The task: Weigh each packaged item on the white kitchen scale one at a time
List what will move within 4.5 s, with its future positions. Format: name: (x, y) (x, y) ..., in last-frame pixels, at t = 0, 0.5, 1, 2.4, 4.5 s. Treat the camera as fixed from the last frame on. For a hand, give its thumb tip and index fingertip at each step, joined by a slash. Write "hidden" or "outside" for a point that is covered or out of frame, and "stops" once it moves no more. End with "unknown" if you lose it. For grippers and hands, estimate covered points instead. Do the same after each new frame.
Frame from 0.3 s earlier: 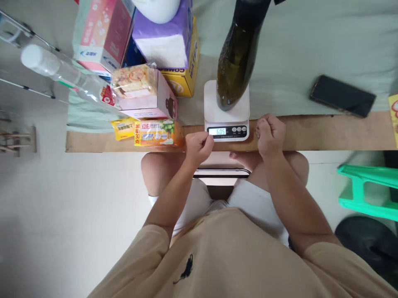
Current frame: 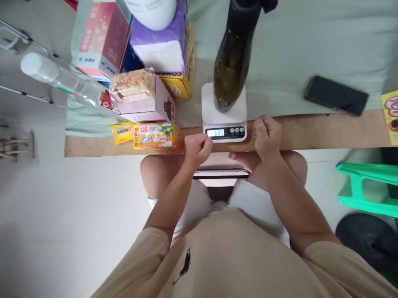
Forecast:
dark green spray bottle: (235, 55) (235, 55) (235, 55) (325, 51) outside
left hand: (209, 137)/(199, 150) (210, 138)/(199, 150) (209, 138)/(198, 150) (208, 144)/(197, 157) (214, 144)/(203, 156)
right hand: (255, 120)/(254, 132) (254, 120)/(253, 131) (257, 123)/(255, 133) (276, 80)/(338, 38) outside

